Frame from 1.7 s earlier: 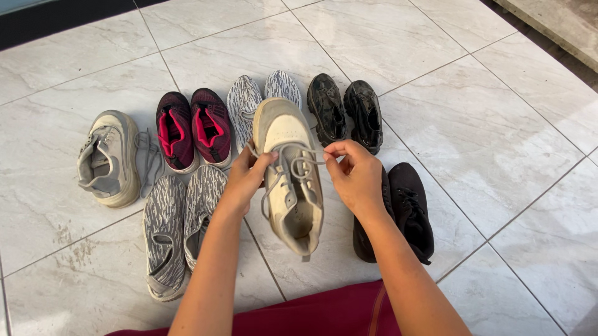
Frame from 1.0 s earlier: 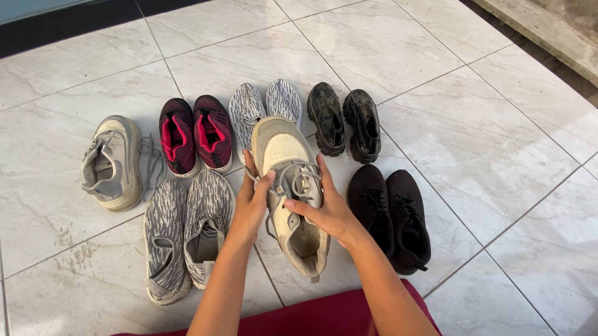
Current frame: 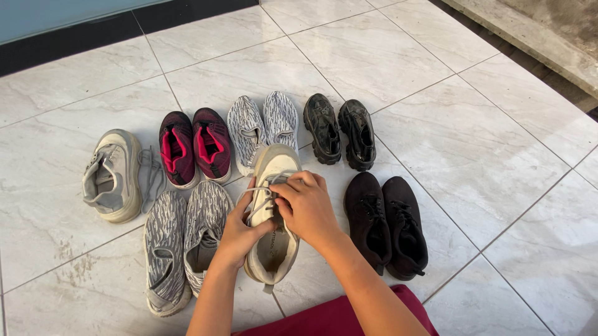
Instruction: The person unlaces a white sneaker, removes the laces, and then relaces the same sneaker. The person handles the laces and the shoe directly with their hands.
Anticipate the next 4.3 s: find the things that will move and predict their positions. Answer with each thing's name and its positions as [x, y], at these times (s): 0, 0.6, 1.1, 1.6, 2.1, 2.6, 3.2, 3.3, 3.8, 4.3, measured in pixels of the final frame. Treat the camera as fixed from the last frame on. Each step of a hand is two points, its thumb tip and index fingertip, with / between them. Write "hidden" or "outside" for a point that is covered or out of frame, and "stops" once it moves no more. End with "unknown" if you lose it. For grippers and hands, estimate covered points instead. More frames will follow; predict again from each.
white and grey sneaker: [274, 215] [277, 214] [283, 214] [285, 219] [289, 221] [290, 220] [284, 223] stops
grey shoelace: [270, 190] [275, 189] [282, 192] [280, 201] [282, 202] [292, 200] [278, 203] [275, 205] [287, 201] [291, 200]
left hand: [274, 227]/[257, 180] [277, 226]/[261, 180] [281, 227]/[266, 184] [285, 228]/[269, 192] [283, 213]/[276, 206] [287, 218]/[276, 200] [276, 223]/[270, 200] [275, 227]/[267, 204] [272, 226]/[267, 199] [270, 225]/[266, 200]
right hand: [277, 201]/[273, 188] [284, 190]/[284, 185] [292, 185]/[290, 181] [285, 198]/[284, 198] [290, 201]/[287, 195] [306, 187]/[305, 189] [292, 205]/[279, 192] [286, 207]/[278, 199] [301, 192]/[301, 190] [320, 188]/[322, 186]

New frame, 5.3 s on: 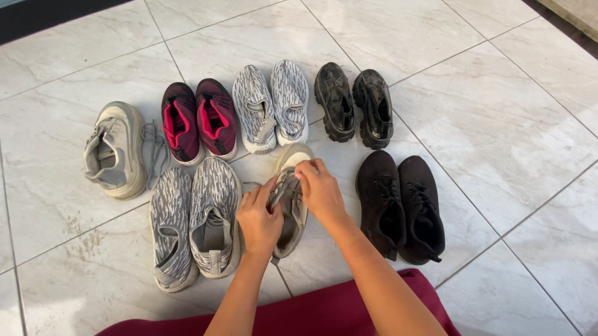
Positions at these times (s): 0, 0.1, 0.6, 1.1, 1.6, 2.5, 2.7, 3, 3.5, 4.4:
white and grey sneaker: [291, 201] [289, 194] [283, 199] [283, 199] [283, 199] [290, 197] [289, 177] [298, 176] [315, 168] [311, 174]
grey shoelace: [290, 178] [289, 174] [285, 164] [305, 173] [302, 174] [290, 172] [288, 166] [291, 178] [307, 164] [304, 164]
left hand: [274, 203]/[275, 179] [273, 201]/[274, 176] [259, 188]/[254, 187] [271, 184]/[260, 183] [197, 115]/[205, 132] [281, 195]/[259, 170] [283, 201]/[258, 160] [294, 203]/[270, 153] [248, 161]/[228, 141] [303, 154]/[299, 152]
right hand: [300, 173]/[299, 171] [302, 172]/[302, 171] [382, 126]/[382, 128] [435, 95]/[436, 97] [430, 102]/[430, 102] [302, 187]/[308, 188] [311, 179]/[316, 179] [316, 175]/[332, 159] [326, 140]/[346, 119] [320, 143]/[340, 118]

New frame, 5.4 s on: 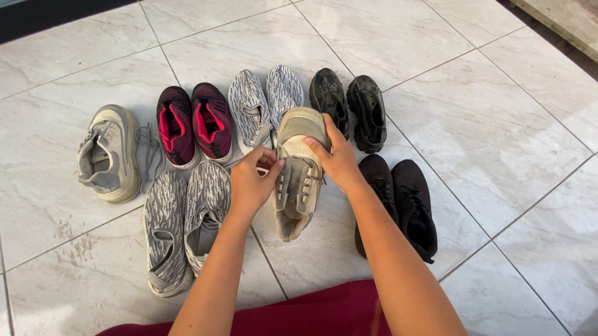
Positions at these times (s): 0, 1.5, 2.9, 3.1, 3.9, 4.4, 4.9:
grey shoelace: [285, 161] [272, 154] [272, 159] [273, 158] [283, 160] [277, 153] [253, 147]
left hand: [283, 160]/[275, 161] [250, 147]/[238, 133] [281, 171]/[271, 163] [283, 162]/[271, 158] [285, 165]/[273, 170] [265, 144]/[264, 144] [197, 125]/[192, 122]
right hand: [307, 140]/[325, 115] [311, 139]/[329, 114] [307, 149]/[318, 116] [308, 150]/[317, 117] [312, 150]/[322, 117] [309, 152]/[319, 118] [316, 153]/[327, 120]

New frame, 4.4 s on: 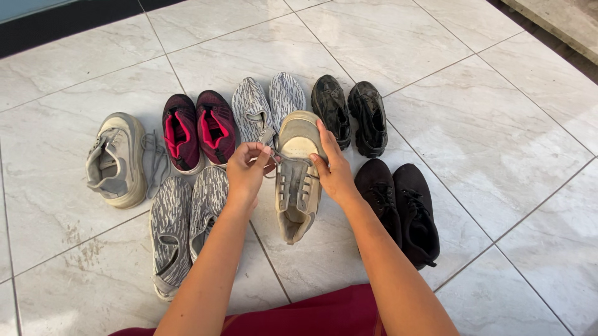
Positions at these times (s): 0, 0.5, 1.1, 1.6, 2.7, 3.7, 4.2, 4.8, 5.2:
white and grey sneaker: [299, 175] [302, 177] [303, 189] [287, 194] [288, 195] [286, 202] [282, 199] [293, 180] [289, 185]
grey shoelace: [278, 158] [254, 152] [302, 158] [291, 166] [296, 170] [294, 175] [295, 174] [300, 153] [297, 155]
left hand: [267, 149]/[265, 149] [200, 131]/[195, 129] [298, 178]/[285, 160] [278, 185]/[274, 169] [291, 190]/[266, 165] [285, 194]/[266, 170] [280, 190]/[254, 164] [288, 170]/[281, 153] [283, 174]/[279, 157]
right hand: [310, 156]/[319, 123] [316, 157]/[326, 125] [321, 148]/[332, 117] [295, 178]/[303, 173] [302, 163]/[305, 165] [298, 178]/[307, 178] [303, 175]/[309, 179] [307, 156]/[315, 154] [299, 168]/[304, 155]

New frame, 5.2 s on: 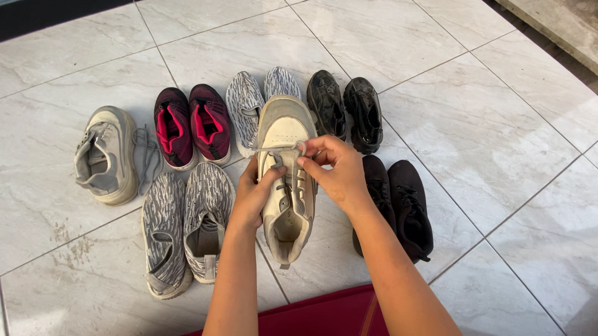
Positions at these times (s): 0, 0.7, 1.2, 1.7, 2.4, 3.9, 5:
white and grey sneaker: [287, 179] [286, 201] [284, 206] [273, 203] [267, 203] [262, 206] [274, 213]
grey shoelace: [296, 149] [300, 170] [302, 165] [305, 163] [294, 174] [285, 166] [302, 180]
left hand: [281, 169]/[277, 151] [280, 193]/[274, 170] [278, 193]/[263, 168] [268, 193]/[247, 163] [267, 195]/[234, 165] [255, 193]/[233, 176] [271, 194]/[262, 184]
right hand: [298, 162]/[303, 149] [311, 172]/[312, 171] [299, 175]/[304, 166] [333, 147]/[329, 152] [318, 155]/[317, 157] [310, 176]/[318, 175] [326, 145]/[327, 146]

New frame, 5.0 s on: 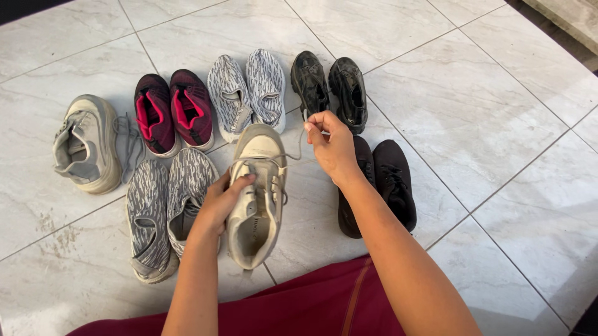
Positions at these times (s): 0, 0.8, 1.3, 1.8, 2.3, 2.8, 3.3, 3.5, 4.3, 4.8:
white and grey sneaker: [257, 196] [223, 167] [254, 180] [259, 173] [264, 163] [254, 165] [260, 187] [263, 192] [268, 188] [246, 191]
grey shoelace: [283, 161] [229, 138] [243, 149] [243, 132] [241, 125] [241, 120] [277, 146] [276, 150] [292, 158] [282, 172]
left hand: [252, 177]/[245, 168] [205, 146]/[174, 139] [226, 150]/[232, 147] [223, 125]/[225, 121] [207, 128]/[185, 132] [249, 159]/[211, 140] [259, 184]/[232, 144] [260, 191]/[233, 149] [266, 195]/[249, 142] [244, 189]/[221, 143]
right hand: [306, 125]/[307, 127] [246, 186]/[252, 153] [273, 182]/[269, 158] [281, 177]/[278, 155] [292, 167]/[290, 144] [272, 183]/[285, 149] [278, 170]/[279, 162] [283, 166]/[286, 162] [297, 136]/[294, 137] [359, 99]/[360, 98]

